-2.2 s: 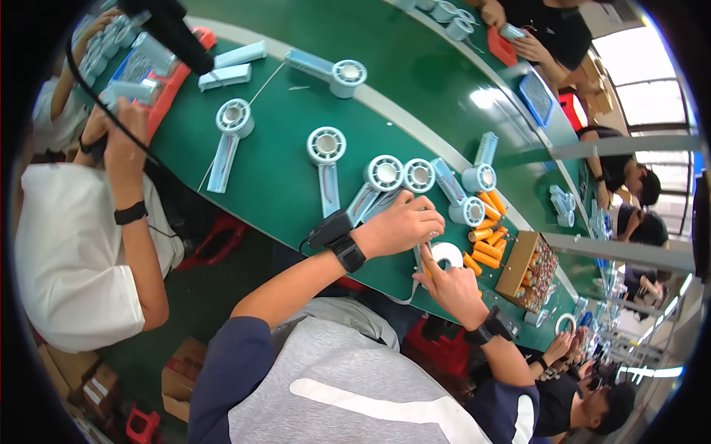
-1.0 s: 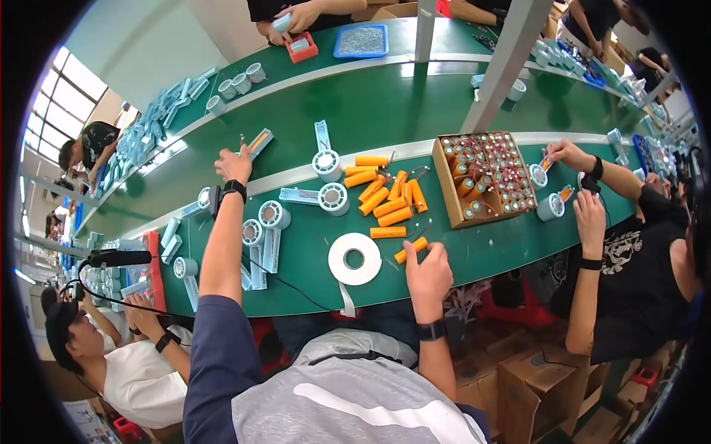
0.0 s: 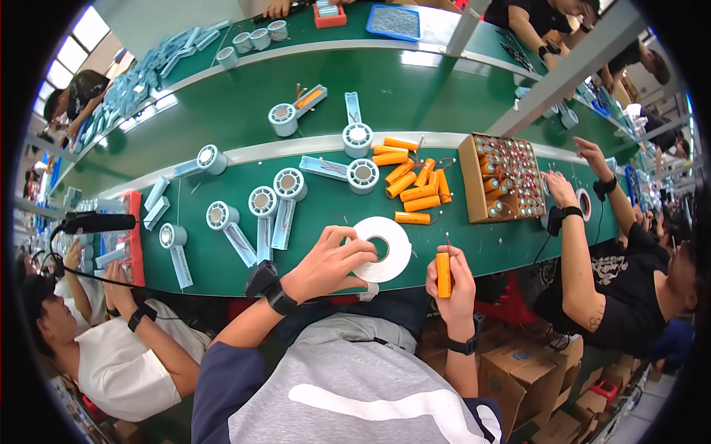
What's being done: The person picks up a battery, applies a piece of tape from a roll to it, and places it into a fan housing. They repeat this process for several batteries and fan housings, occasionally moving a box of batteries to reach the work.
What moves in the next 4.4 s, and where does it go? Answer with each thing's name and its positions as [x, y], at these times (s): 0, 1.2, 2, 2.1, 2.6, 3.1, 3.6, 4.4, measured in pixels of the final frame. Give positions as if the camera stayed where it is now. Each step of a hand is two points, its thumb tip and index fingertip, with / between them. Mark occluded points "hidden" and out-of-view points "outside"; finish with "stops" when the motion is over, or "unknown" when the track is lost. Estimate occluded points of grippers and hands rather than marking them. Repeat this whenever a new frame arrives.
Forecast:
white tape roll: [379, 249] [355, 265] [396, 253] stops
light blue fan housing: [287, 199] [287, 199] [287, 199] [287, 199] [312, 209] [325, 213] [319, 237] [309, 236]
orange battery: [443, 274] [385, 259] [471, 263] [458, 267] [447, 266] [412, 255] [364, 230] [323, 237]
left hand: [358, 287]/[373, 261] [367, 301]/[357, 277] [303, 261]/[290, 242] [294, 262]/[286, 242] [308, 218]/[306, 204] [313, 220]/[309, 214] [337, 243]/[325, 239] [335, 240]/[331, 217]
right hand: [454, 256]/[441, 252] [401, 235]/[399, 239] [493, 246]/[480, 242] [481, 250]/[468, 247] [468, 248]/[457, 249] [437, 239]/[428, 231] [389, 227]/[397, 210] [356, 245]/[344, 233]

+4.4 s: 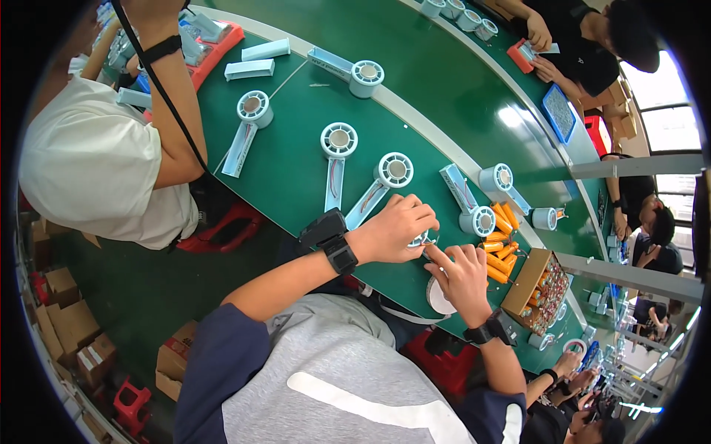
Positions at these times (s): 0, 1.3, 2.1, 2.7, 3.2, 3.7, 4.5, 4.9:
light blue fan housing: [423, 239] [437, 248] [467, 264] [506, 154] [574, 225] stops
orange battery: [435, 251] [449, 260] [479, 274] [522, 158] [584, 227] stops
orange battery: hidden hidden hidden [519, 310] [537, 337] [472, 317] [484, 310] [467, 325]
left hand: [417, 246]/[434, 228] [409, 249]/[425, 235] [409, 245]/[424, 232] [434, 134]/[440, 116] [437, 269]/[450, 249] [420, 320]/[428, 301] [402, 268]/[424, 265] [424, 271]/[444, 282]
right hand: [430, 264]/[430, 248] [436, 258]/[431, 252] [424, 253]/[424, 248] [518, 313]/[524, 304] [536, 345]/[544, 339] [484, 313]/[484, 299] [487, 302]/[492, 291] [463, 323]/[474, 313]

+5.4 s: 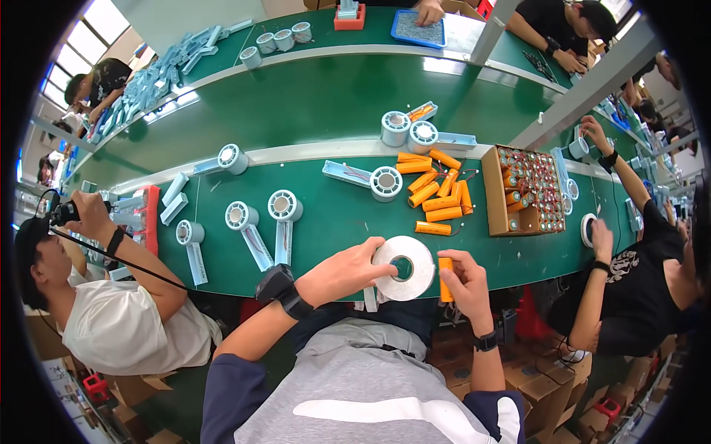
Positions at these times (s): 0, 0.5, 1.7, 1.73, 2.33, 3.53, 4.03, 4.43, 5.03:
white tape roll: [402, 269] [397, 248] [456, 247] stops
light blue fan housing: [434, 139] [434, 139] [463, 129] [465, 130] [367, 271] [346, 263] [346, 267] [347, 264] [363, 282]
orange battery: [447, 279] [436, 253] [526, 274] [528, 274] [439, 249] [395, 253] [380, 257] [369, 254] [383, 273]
left hand: [370, 282]/[393, 270] [402, 273]/[396, 247] [452, 153]/[460, 126] [453, 153]/[461, 125] [345, 279]/[355, 267] [365, 271]/[362, 270] [365, 272]/[362, 268] [355, 260]/[348, 238] [376, 282]/[372, 274]
right hand: [443, 267]/[444, 254] [446, 236]/[452, 230] [540, 269]/[536, 257] [542, 268]/[539, 257] [451, 244]/[454, 223] [401, 255]/[399, 246] [383, 273]/[372, 265] [376, 269]/[368, 260] [396, 279]/[378, 273]

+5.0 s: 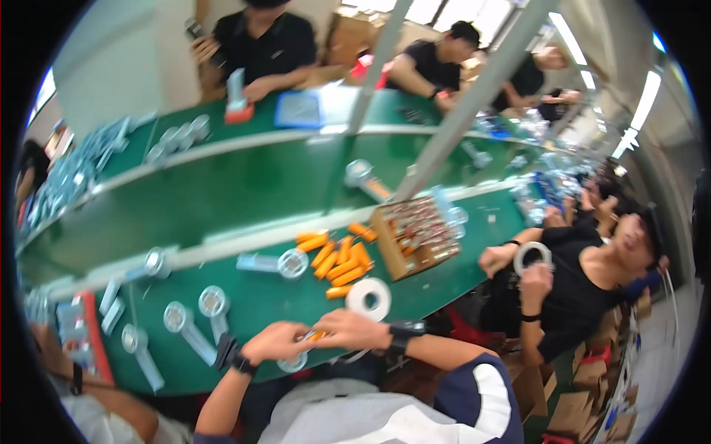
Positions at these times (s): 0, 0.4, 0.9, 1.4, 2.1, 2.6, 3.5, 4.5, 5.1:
light blue fan housing: [302, 346] [299, 322] [303, 315] [352, 280] [386, 262] [376, 265] [287, 206] [330, 205] [330, 205]
orange battery: [317, 335] [320, 318] [318, 308] [325, 298] [350, 290] [343, 289] [279, 191] hidden hidden
orange battery: hidden hidden hidden hidden hidden hidden [415, 264] [408, 319] [405, 308]
left hand: [313, 345]/[308, 339] [320, 337]/[316, 323] [317, 329]/[310, 314] [318, 312]/[311, 295] [341, 307]/[339, 288] [333, 309]/[332, 291] [273, 204]/[283, 204] [365, 307]/[348, 309] [314, 323]/[310, 313]
right hand: [329, 338]/[313, 336] [323, 322]/[321, 305] [313, 310]/[306, 303] [327, 283]/[313, 279] [358, 278]/[346, 272] [351, 277]/[339, 275] [414, 276]/[408, 261] [405, 304]/[399, 299] [400, 297]/[392, 288]

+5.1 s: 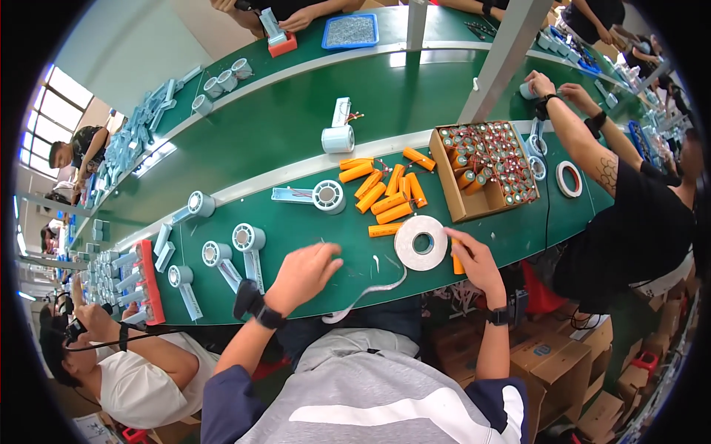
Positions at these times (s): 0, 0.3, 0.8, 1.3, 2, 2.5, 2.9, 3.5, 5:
white tape roll: [421, 243] [420, 239] [370, 259] [350, 253] [360, 269] stops
light blue fan housing: [314, 196] [314, 196] [314, 196] [314, 196] [314, 196] [330, 199] [327, 200] [322, 223] [315, 223]
orange battery: [458, 260] [483, 277] [365, 286] [331, 264] [430, 240] [381, 261] [387, 275] [318, 233] [308, 231]
left hand: [347, 266]/[344, 256] [399, 260]/[411, 239] [361, 294]/[361, 268] [356, 283]/[345, 267] [340, 257]/[336, 231] [319, 235]/[321, 217] [326, 207]/[326, 204] [335, 227]/[322, 222] [344, 224]/[334, 211]
right hand: [453, 246]/[445, 233] [488, 264]/[486, 247] [413, 253]/[413, 240] [385, 226]/[395, 221] [470, 207]/[467, 205] [425, 234]/[422, 232] [422, 248]/[421, 245] [367, 224]/[374, 208] [367, 237]/[348, 216]

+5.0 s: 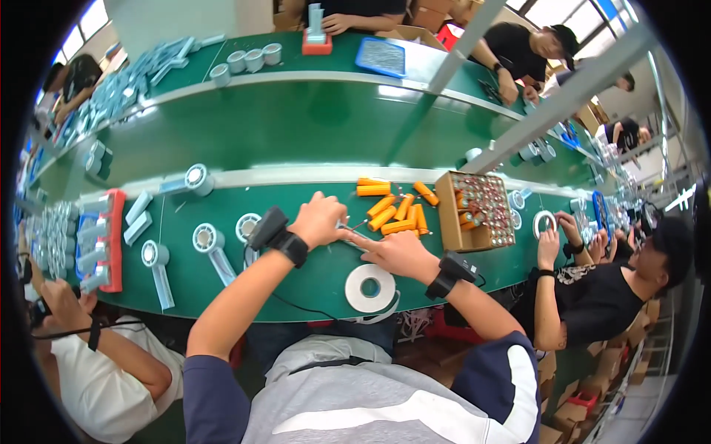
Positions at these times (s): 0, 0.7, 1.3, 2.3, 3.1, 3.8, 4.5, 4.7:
white tape roll: [370, 289] [370, 289] [370, 289] [370, 288] [369, 287] [365, 288] [366, 284] [356, 285]
light blue fan housing: [347, 233] [324, 166] [341, 161] stops
orange battery: [360, 241] [339, 146] [357, 148] stops
orange battery: hidden [461, 221] [469, 226] [478, 240] [381, 263] [380, 263] [429, 283] [428, 283]
left hand: [351, 238]/[343, 224] [313, 167]/[308, 162] [391, 326]/[383, 320] [375, 316]/[375, 310] [389, 323]/[377, 321] [320, 344]/[309, 347] [348, 315]/[358, 294] [343, 313]/[350, 294]
right hand: [374, 255]/[360, 232] [470, 225]/[479, 226] [457, 235]/[460, 234] [484, 220]/[475, 232] [369, 282]/[384, 270] [367, 280]/[381, 266] [428, 277]/[436, 270] [422, 275]/[429, 267]

